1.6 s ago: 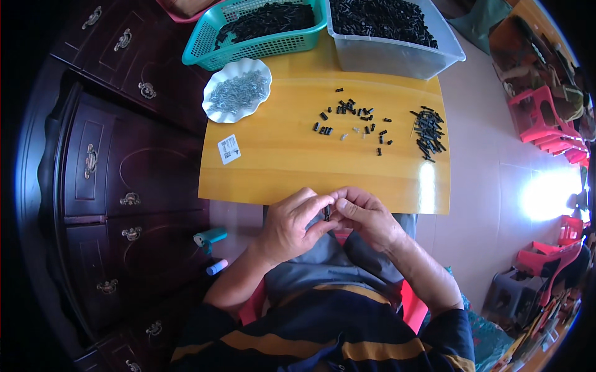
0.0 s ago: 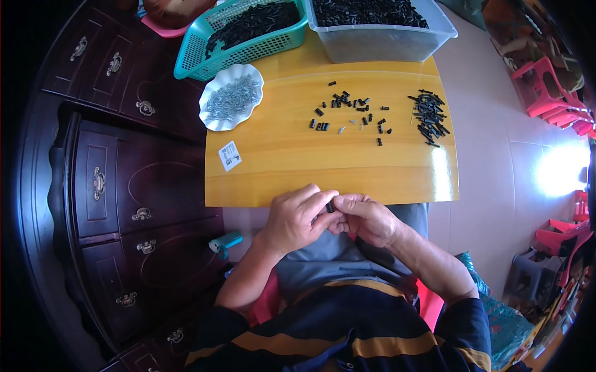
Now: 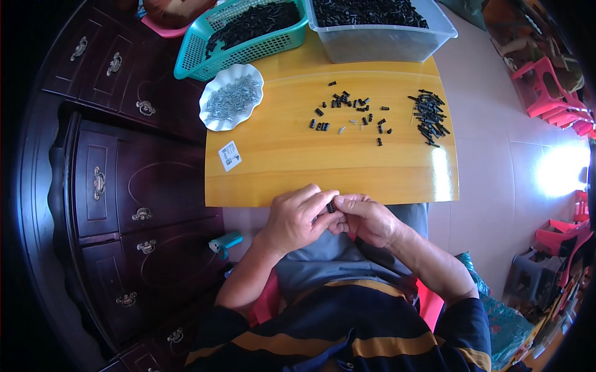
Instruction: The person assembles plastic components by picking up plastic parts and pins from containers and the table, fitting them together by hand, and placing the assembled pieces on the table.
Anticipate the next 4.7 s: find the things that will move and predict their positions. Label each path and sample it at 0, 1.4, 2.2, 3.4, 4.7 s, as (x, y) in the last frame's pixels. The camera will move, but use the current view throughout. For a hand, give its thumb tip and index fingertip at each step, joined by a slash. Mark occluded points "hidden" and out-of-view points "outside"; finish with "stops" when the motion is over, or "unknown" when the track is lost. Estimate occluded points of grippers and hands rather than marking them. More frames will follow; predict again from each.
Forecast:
left hand: (335, 214)/(334, 196) (332, 208)/(332, 190) (330, 212)/(323, 208) (336, 229)/(334, 201) (331, 213)/(333, 196)
right hand: (341, 197)/(327, 210) (343, 195)/(333, 199) (339, 201)/(338, 219) (343, 202)/(339, 220) (343, 197)/(344, 214)

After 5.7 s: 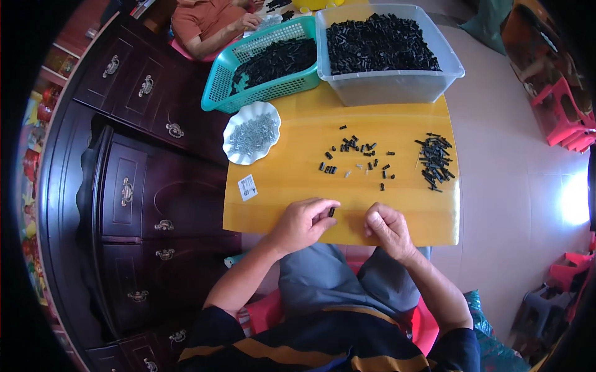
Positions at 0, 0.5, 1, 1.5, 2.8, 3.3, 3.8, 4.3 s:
left hand: (331, 219)/(335, 204) (301, 116)/(299, 93) (455, 261)/(471, 270) outside/(473, 369) (412, 340)/(439, 285) (384, 272)/(388, 249) (321, 175)/(323, 168) (325, 159)/(328, 155)
right hand: (370, 215)/(369, 228) (497, 224)/(473, 233) unknown

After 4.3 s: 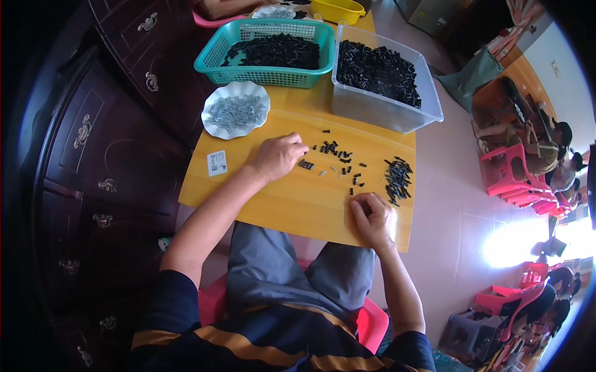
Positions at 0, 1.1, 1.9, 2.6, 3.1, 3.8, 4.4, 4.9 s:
black plastic sleeve: (305, 151) hidden (368, 209) (352, 217) (354, 216) (360, 216) (350, 222) (351, 229)
small metal spring: hidden hidden hidden hidden (329, 214) (344, 210) (347, 219) hidden
left hand: (300, 154)/(304, 151) (335, 193)/(339, 178) (321, 233)/(327, 217) (311, 241)/(316, 235) (322, 226)/(327, 218) (338, 211)/(338, 208) (346, 218)/(353, 208) (350, 224)/(355, 214)
right hand: (356, 203)/(359, 203) (359, 214)/(353, 212) (373, 209)/(371, 206) (357, 219)/(357, 214) (358, 218)/(356, 213) (363, 219)/(363, 213) (352, 226)/(354, 219) (352, 232)/(351, 225)

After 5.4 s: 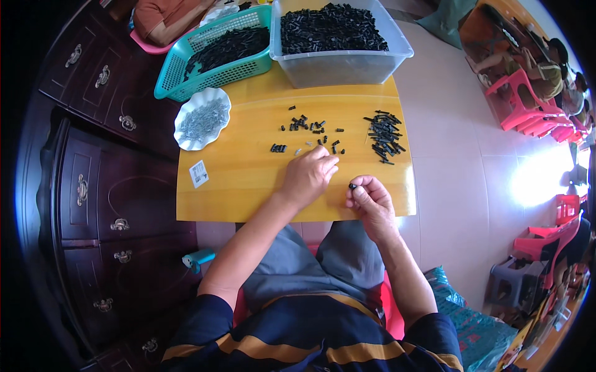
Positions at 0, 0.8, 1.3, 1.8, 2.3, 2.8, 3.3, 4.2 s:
black plastic sleeve: (353, 187) (351, 186) (348, 187) (346, 191) (348, 193) (349, 194) (345, 199) (331, 201)
small black plastic plug: (333, 170) (332, 184) (341, 187) hidden hidden hidden hidden hidden
left hand: (335, 168)/(337, 157) (328, 187)/(333, 183) (336, 188)/(340, 184) (337, 189)/(340, 187) (345, 201)/(342, 187) (345, 202)/(343, 192) (345, 210)/(344, 192) (336, 213)/(332, 193)

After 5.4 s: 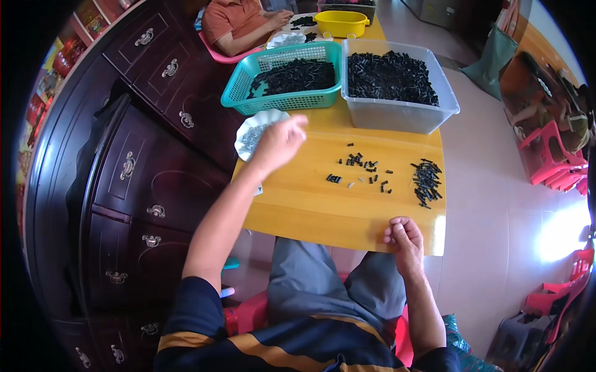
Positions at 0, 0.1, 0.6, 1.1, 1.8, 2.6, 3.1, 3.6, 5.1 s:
black plastic sleeve: (329, 178) (329, 178) (329, 181) (347, 203) (375, 236) (376, 236) hidden hidden hidden
small metal spring: (351, 185) (351, 185) (351, 185) (351, 185) (353, 184) (366, 207) hidden hidden hidden
left hand: (301, 127)/(301, 110) (319, 172)/(321, 163) (331, 183)/(331, 172) (359, 222)/(357, 218) (350, 195)/(350, 189) (363, 207)/(359, 205) (371, 232)/(370, 230) (369, 236)/(364, 233) (344, 301)/(344, 299)
right hand: (399, 224)/(393, 222) (398, 224)/(393, 222) (396, 225)/(392, 223) (389, 231)/(385, 226) (376, 238)/(376, 232) (380, 233)/(374, 233) (381, 232)/(374, 236) (375, 237)/(373, 239) (351, 298)/(351, 298)

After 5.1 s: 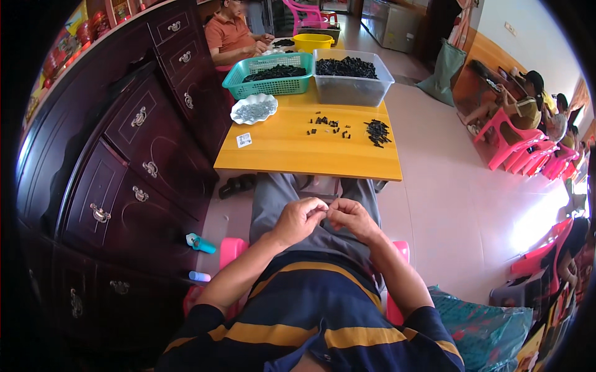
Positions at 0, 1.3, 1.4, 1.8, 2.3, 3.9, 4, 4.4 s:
right hand: (329, 213)/(330, 216) (370, 145)/(371, 144) (370, 144)/(371, 142) (355, 178)/(357, 184) (328, 205)/(331, 213) (322, 208)/(324, 217) stops

